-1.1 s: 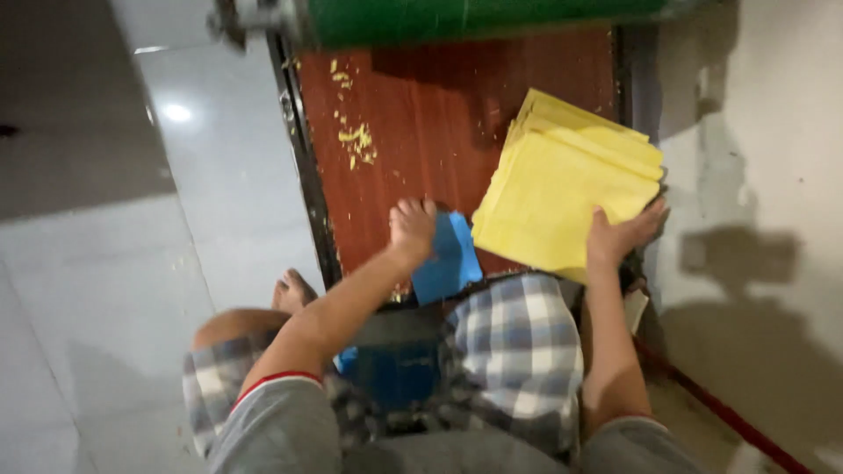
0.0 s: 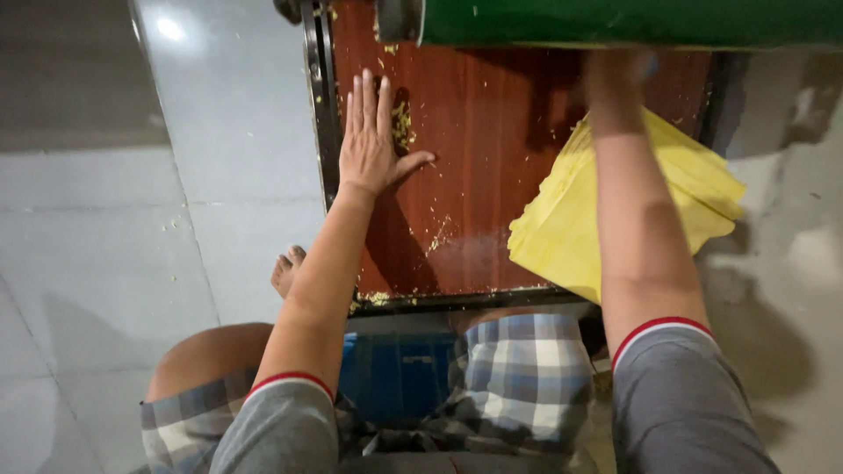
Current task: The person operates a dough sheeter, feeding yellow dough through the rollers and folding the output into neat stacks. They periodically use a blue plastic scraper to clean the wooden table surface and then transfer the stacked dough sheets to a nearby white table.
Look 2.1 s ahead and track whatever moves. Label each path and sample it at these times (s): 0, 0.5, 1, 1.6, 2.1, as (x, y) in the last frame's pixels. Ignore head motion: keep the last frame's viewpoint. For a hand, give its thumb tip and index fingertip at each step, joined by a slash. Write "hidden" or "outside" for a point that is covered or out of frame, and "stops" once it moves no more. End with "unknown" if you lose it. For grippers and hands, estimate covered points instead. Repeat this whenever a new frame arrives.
blue plastic scraper: (637, 66) (444, 65) (429, 192) (433, 212) (480, 236)
left hand: (437, 160)/(382, 85) (425, 173)/(348, 109) (395, 218)/(350, 147) (421, 263)/(376, 187) (440, 237)/(410, 157)
right hand: (540, 34)/(533, 55) (452, 68)/(447, 98) (429, 205)/(409, 198) (440, 226)/(426, 213) (485, 242)/(500, 233)

